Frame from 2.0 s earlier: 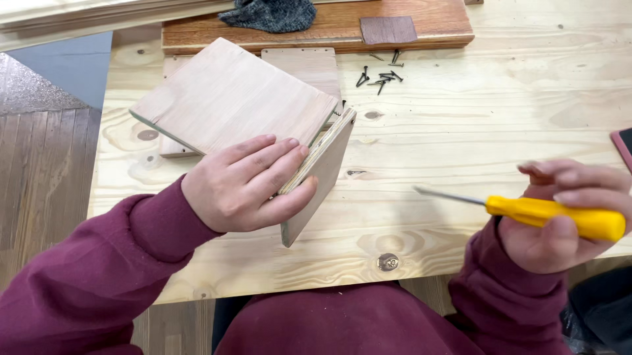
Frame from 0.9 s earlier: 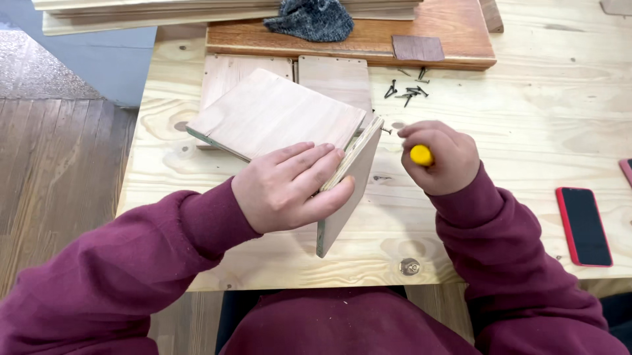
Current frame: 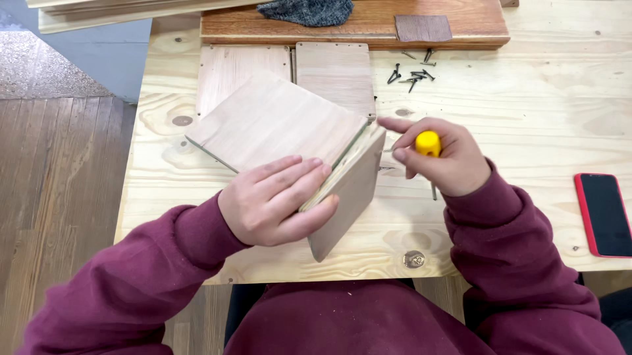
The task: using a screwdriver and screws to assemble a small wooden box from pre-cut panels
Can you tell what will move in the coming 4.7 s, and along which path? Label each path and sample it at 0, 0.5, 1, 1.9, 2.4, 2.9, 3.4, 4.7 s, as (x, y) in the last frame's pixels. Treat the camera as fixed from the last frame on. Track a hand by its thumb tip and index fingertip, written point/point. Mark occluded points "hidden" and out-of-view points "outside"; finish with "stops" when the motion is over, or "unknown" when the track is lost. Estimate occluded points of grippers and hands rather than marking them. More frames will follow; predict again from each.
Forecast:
yellow-handled screwdriver: (429, 148) (416, 180) (424, 204) (418, 212) (562, 264) (529, 254) (522, 250) (488, 228)
L-shaped assembly of two plywood panels: (306, 148) (315, 185) (317, 195) (315, 196) (321, 196) (319, 198) (313, 200) (311, 200)
dark screw: (388, 150) (378, 187) (386, 189) (396, 197) (392, 195) (392, 198) (385, 193) (371, 176)
left hand: (327, 203)/(331, 202) (323, 243)/(335, 242) (320, 242)/(327, 240) (318, 261)/(333, 259) (316, 255)/(330, 255) (313, 254)/(329, 252) (314, 250)/(324, 250) (312, 239)/(319, 239)
right hand: (395, 153)/(400, 152) (386, 192)/(391, 186) (394, 195)/(401, 192) (388, 201)/(407, 199) outside outside/(606, 285) (624, 323)/(631, 268) (579, 307)/(603, 280)

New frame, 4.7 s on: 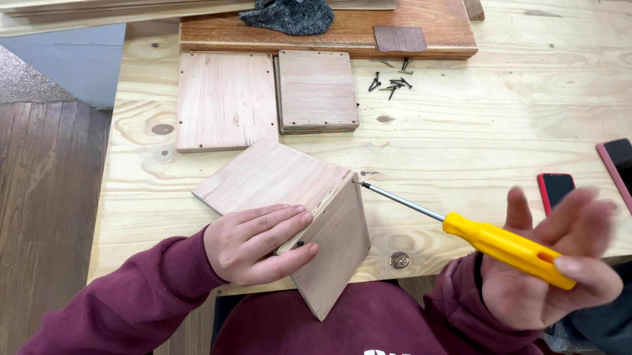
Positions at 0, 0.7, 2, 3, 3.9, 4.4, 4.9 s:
yellow-handled screwdriver: (469, 230) (466, 227) (449, 183) (448, 184) (432, 170) (396, 173) (390, 175)
L-shaped assembly of two plywood panels: (301, 209) (297, 210) (298, 216) (297, 203) (294, 188) (327, 190) (327, 193)
dark screw: (358, 182) (357, 180) (346, 173) (348, 158) (352, 153) hidden hidden
left hand: (304, 248)/(311, 248) (306, 248)/(313, 248) (303, 241)/(311, 238) (320, 240)/(324, 235) (325, 206)/(344, 204) (317, 164)/(340, 151) (317, 165)/(336, 152)
right hand: (552, 300)/(571, 273) (522, 266)/(544, 249) (499, 201)/(517, 172) (487, 199)/(501, 183) (464, 190)/(475, 174) (411, 180)/(420, 164) (396, 182)/(408, 169)

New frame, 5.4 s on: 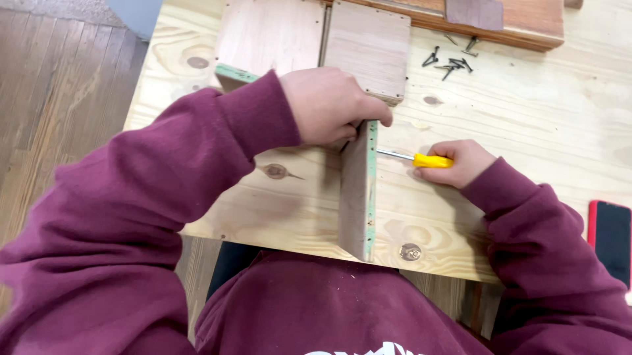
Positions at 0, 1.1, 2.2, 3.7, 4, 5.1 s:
yellow-handled screwdriver: (421, 161) (399, 229) (466, 225) (419, 204) (460, 185) (462, 189)
L-shaped assembly of two plywood panels: (351, 158) (345, 149) (396, 146) (385, 121) stops
square plywood panel with holes along its edges: (368, 49) (368, 49) (368, 54) (310, 201) (317, 204) (320, 196)
left hand: (354, 131)/(382, 121) (281, 113)/(279, 86) (341, 91)/(366, 44) (283, 209)/(287, 184) (288, 206)/(297, 187) (298, 196)/(286, 160)
right hand: (418, 172)/(432, 164) (387, 242)/(393, 215) (446, 225)/(456, 209) (406, 218)/(415, 202) (456, 193)/(468, 177) (447, 189)/(448, 183)

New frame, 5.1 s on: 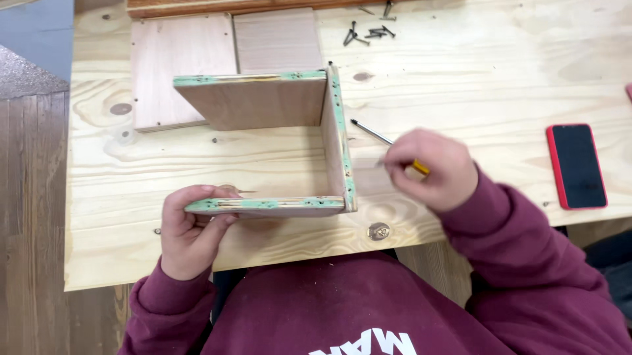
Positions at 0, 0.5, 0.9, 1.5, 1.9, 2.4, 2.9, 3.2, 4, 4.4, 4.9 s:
square plywood panel with holes along its edges: (267, 207) (270, 208) (270, 208) (271, 212) (263, 212) (260, 208) (247, 189) (246, 201) (124, 60) (168, 71) (173, 80)
plain square plywood panel: (278, 41) (278, 41) (278, 41) (278, 41) (278, 41) (278, 41) (278, 41) (278, 41) (278, 41) (278, 41) (284, 56)
dark screw: (380, 164) (363, 203) (364, 204) (366, 206) (364, 209) (362, 208) (365, 204) (371, 208) (381, 196) hidden hidden
left hand: (238, 215)/(211, 184) (244, 212)/(212, 188) (243, 212)/(213, 190) (245, 216)/(215, 193) (234, 213)/(202, 190) (225, 209)/(191, 185) (204, 189)/(170, 168) (206, 224)/(211, 198) (95, 84)/(75, 63) (138, 54)/(122, 38) (284, 109)/(311, 75)
right hand: (387, 164)/(384, 158) (371, 197)/(368, 201) (368, 203)/(362, 200) (371, 203)/(376, 184) (370, 203)/(372, 183) (363, 209)/(362, 192) (366, 209)/(362, 194) (367, 208)/(365, 196) (381, 204)/(381, 192) (382, 218)/(373, 208) (379, 217)/(373, 205)

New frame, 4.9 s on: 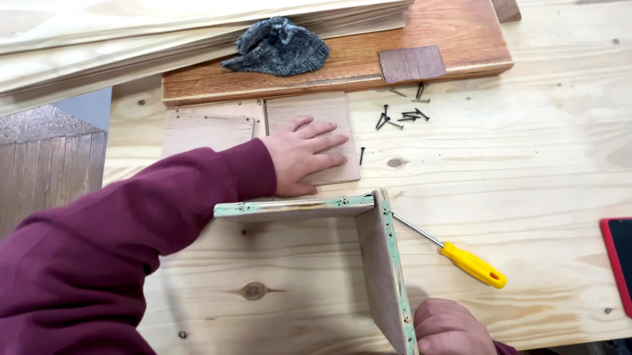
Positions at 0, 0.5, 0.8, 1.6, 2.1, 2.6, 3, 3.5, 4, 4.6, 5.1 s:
yellow-handled screwdriver: (452, 252) (452, 252) (452, 252) (452, 252) (452, 252) (452, 252) (452, 252) (476, 284) (498, 326) (531, 334) (510, 316)
plain square plywood panel: (313, 140) (296, 94) (195, 183) outside (306, 337) (296, 333) (292, 337) (295, 339) (292, 339) (295, 343) (294, 349)
dark screw: hidden hidden (413, 319) (421, 314) (416, 333) (408, 348) (410, 341) (410, 341) (404, 333) outside (407, 352)
left hand: (312, 191)/(340, 158) (269, 108)/(271, 92) (127, 236)/(128, 215) outside (263, 352)/(258, 327) (270, 344)/(263, 326) (274, 346)/(263, 330) (275, 347)/(264, 334) (267, 347)/(259, 337) (270, 347)/(262, 339) (271, 350)/(263, 345)
right hand: (426, 350)/(419, 335) outside/(416, 348) (419, 338)/(414, 330) (418, 333)/(419, 312) (417, 347)/(415, 330) outside/(411, 347) outside/(427, 311) (483, 294)/(494, 266) (525, 339)/(528, 312) (631, 347)/(608, 309) (582, 326)/(578, 279)

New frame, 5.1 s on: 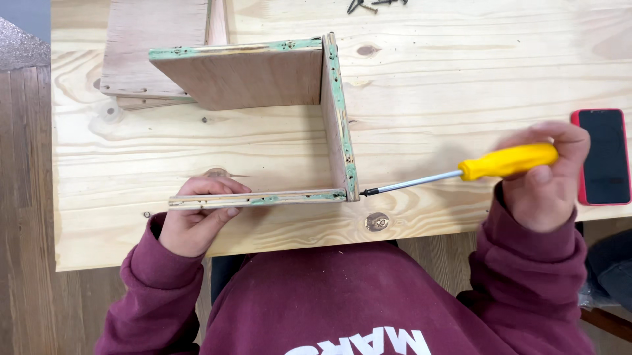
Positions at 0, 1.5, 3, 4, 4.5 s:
yellow-handled screwdriver: (470, 171) (440, 138) (443, 125) (446, 140) (437, 185)
plain square plywood panel: (257, 199) (260, 196) (254, 187) (248, 190) (246, 192)
left hand: (236, 206)/(227, 196) (238, 203)/(229, 191) (247, 198)/(233, 183) (237, 198)/(223, 184) (236, 198)/(223, 186)
right hand: (537, 168)/(543, 131) (472, 160)/(469, 140) (358, 184)/(363, 181) (473, 154)/(472, 130) (464, 191)/(454, 173)

